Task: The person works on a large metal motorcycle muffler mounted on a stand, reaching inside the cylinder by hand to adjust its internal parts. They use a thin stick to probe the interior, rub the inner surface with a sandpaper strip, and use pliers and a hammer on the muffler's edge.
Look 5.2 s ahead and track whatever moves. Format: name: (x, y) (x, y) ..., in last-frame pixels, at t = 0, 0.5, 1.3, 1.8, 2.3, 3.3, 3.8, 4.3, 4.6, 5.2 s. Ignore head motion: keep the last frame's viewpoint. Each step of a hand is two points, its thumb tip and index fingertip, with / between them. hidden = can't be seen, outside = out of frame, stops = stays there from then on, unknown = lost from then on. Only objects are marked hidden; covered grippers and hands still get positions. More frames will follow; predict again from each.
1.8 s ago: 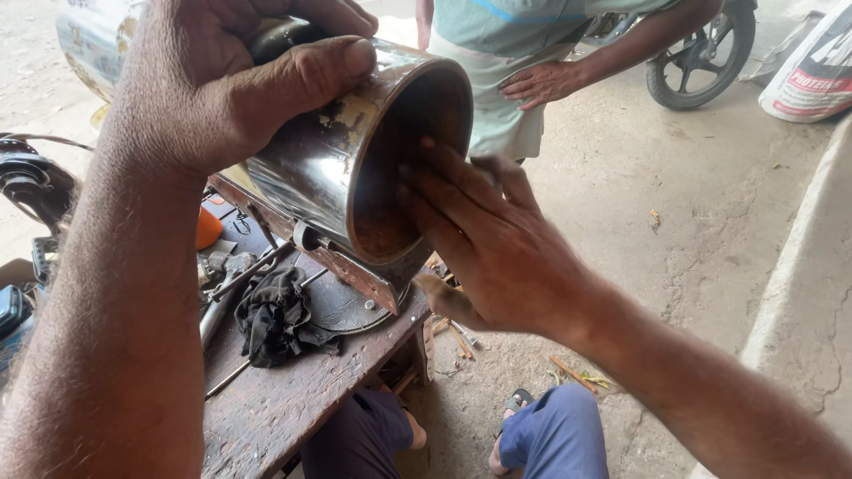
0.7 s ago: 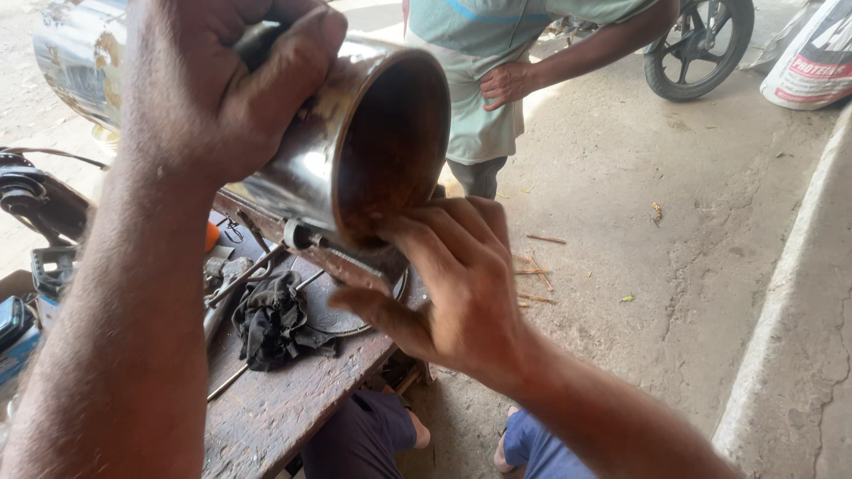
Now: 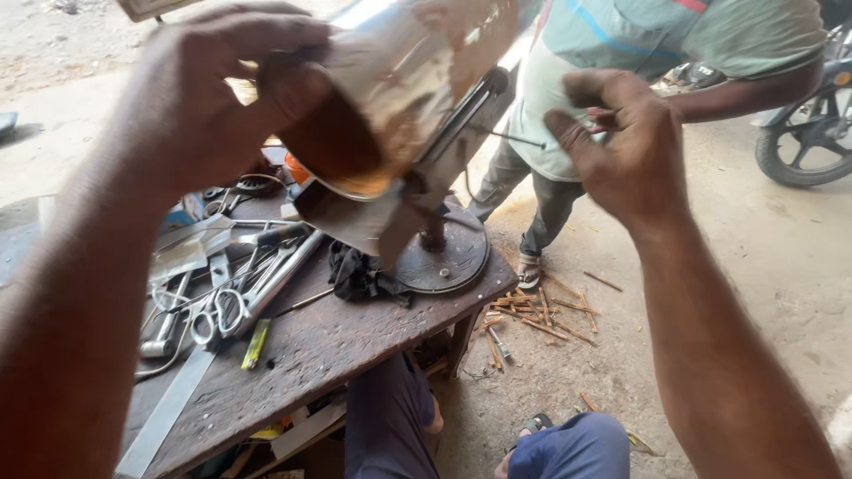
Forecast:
large metal muffler cylinder: (406, 73) (417, 82) (427, 60) (416, 65) (421, 87) (425, 93) (427, 96) (397, 92) (406, 84) (406, 84)
rusty swivel cradle stand: (419, 200) (422, 235) (433, 233) (419, 236) stops
grey sandpaper strip: (166, 412) (166, 412) (166, 412) (166, 412) (166, 412) (182, 426) (228, 410) (363, 386) (385, 365) (463, 385)
left hand: (320, 82)/(320, 37) (386, 148)/(398, 132) (397, 137)/(394, 144) (396, 144)/(394, 145) (192, 308)/(177, 304) (171, 469)/(170, 448) (209, 439)/(200, 436) (343, 413)/(337, 403) (366, 387)/(373, 386) (451, 400)/(447, 376)
right hand: (546, 118)/(572, 82) (469, 168)/(503, 93) (477, 165)/(517, 90) (474, 170)/(503, 94) (474, 151)/(511, 84) unknown

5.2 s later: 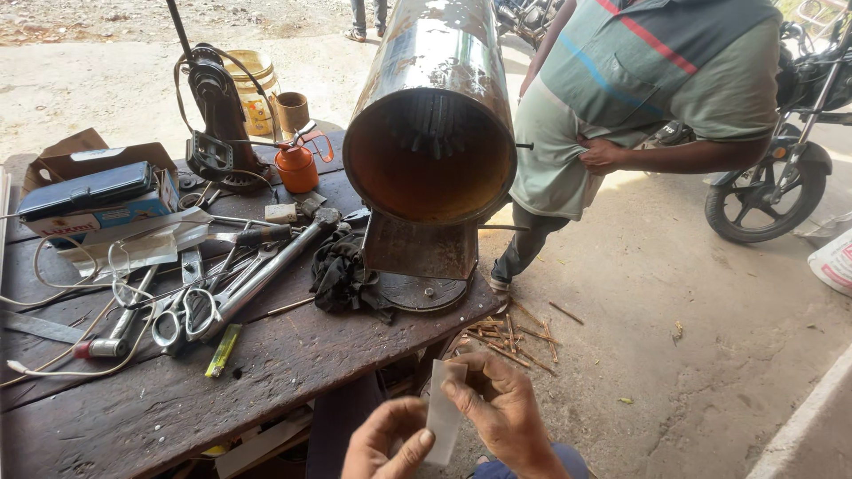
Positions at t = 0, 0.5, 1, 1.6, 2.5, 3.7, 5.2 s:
grey sandpaper strip: (443, 412) (456, 437) (447, 447) (444, 447) (444, 435) hidden (447, 463)
left hand: (428, 427)/(425, 402) (444, 415)/(445, 395) (431, 422)/(438, 411) (434, 423)/(432, 403) (438, 419)/(431, 420) (433, 445)/(426, 440) (435, 427)/(438, 412)
right hand: (447, 387)/(447, 369) (459, 414)/(449, 392) (450, 417)/(442, 405) (443, 415)/(440, 403) (455, 427)/(455, 418) (459, 435)/(460, 429) (448, 425)/(440, 407)

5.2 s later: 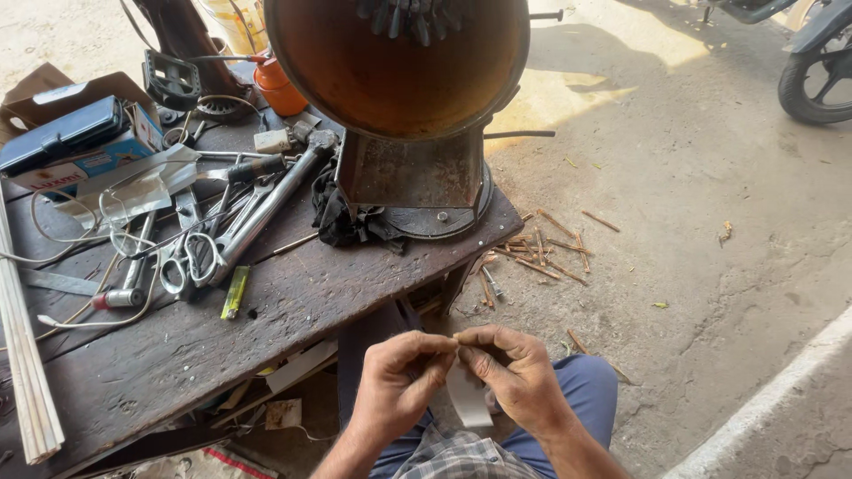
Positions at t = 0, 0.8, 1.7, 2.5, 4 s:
grey sandpaper strip: (466, 392) (458, 411) (459, 394) (446, 406) (444, 366)
left hand: (451, 359)/(454, 345) (447, 372)/(448, 354) (459, 363)/(454, 364) (449, 384)/(448, 380) (415, 357)/(423, 348)
right hand: (466, 354)/(457, 337) (460, 365)/(455, 355) (464, 365)/(468, 361) (459, 382)/(464, 373) (458, 390)/(446, 345)

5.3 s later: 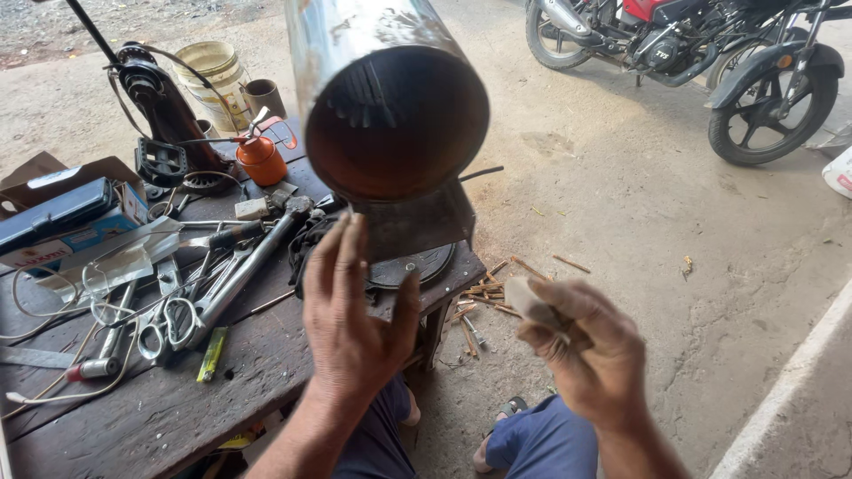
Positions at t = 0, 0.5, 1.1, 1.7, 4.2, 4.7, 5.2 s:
large metal muffler cylinder: (383, 80) (409, 68) (356, 81) (359, 40) (407, 76) (411, 75) (415, 74)
rusty swivel cradle stand: (410, 229) (441, 211) (392, 231) (400, 173) (431, 207) stops
grey sandpaper strip: (530, 303) (560, 305) (570, 291) (637, 310) hidden hidden hidden
left hand: (409, 273)/(352, 218) (400, 178)/(367, 144) (285, 79)/(288, 30) (282, 9)/outside (417, 19)/(424, 22) unknown
right hand: (523, 331)/(526, 290) (545, 319)/(550, 278) (573, 314)/(574, 280) (633, 333)/(644, 296) (476, 94)/(470, 93) (484, 97)/(472, 83) (466, 87)/(467, 76)

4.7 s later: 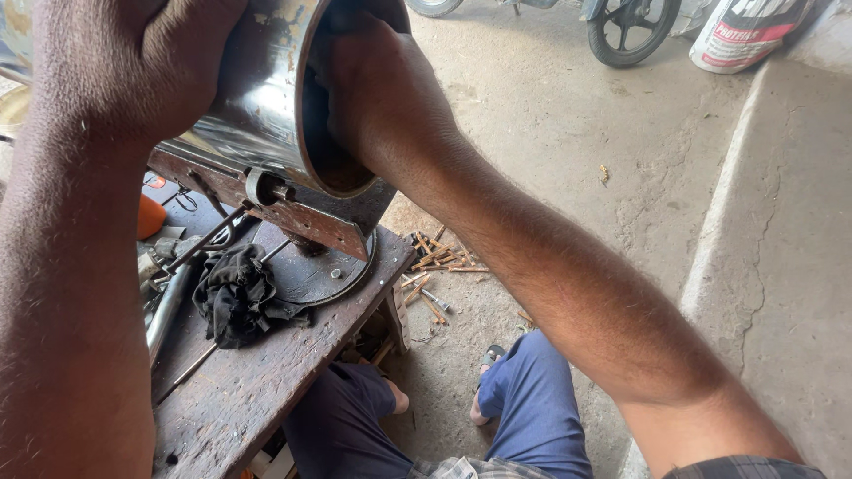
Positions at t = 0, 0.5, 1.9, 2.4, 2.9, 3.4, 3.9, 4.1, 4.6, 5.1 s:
large metal muffler cylinder: (241, 74) (246, 71) (257, 68) (256, 72) (245, 70) (252, 77) (234, 91) (236, 89) (237, 85) (235, 80)
grey sandpaper strip: hidden hidden hidden hidden hidden (365, 73) (339, 73) hidden hidden hidden
right hand: (333, 78)/(313, 65) (312, 70)/(309, 57) (321, 122)/(317, 111) (310, 119)/(305, 110) (302, 124)/(307, 118) (377, 95)/(381, 81) (366, 102)/(378, 98) (324, 92)/(341, 82) (309, 97)/(321, 80) (305, 94)/(316, 88)

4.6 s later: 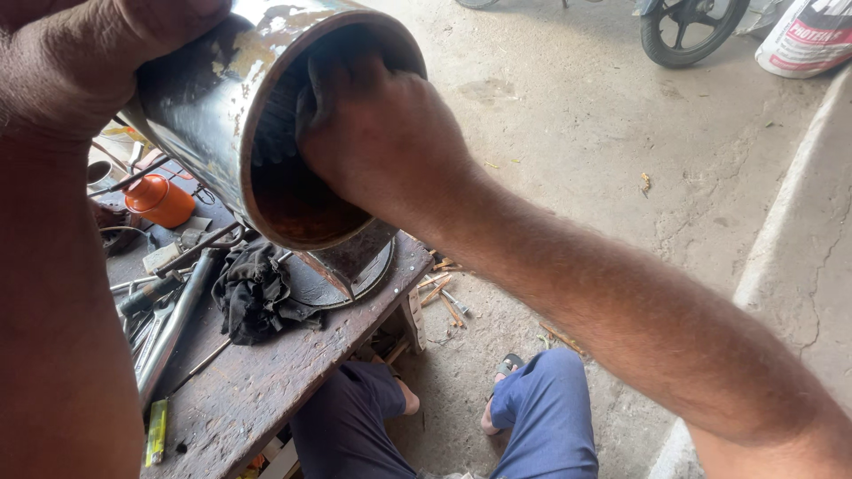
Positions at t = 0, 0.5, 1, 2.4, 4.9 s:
large metal muffler cylinder: (233, 106) (229, 102) (228, 101) (243, 103) outside
rusty swivel cradle stand: (319, 267) (319, 267) (319, 267) (319, 267) outside
left hand: (204, 9)/outside (200, 0)/outside (197, 18)/outside outside/(211, 1) outside
right hand: (316, 114)/(330, 97) (312, 111)/(326, 104) (307, 133)/(299, 115) (307, 113)/(310, 110) unknown

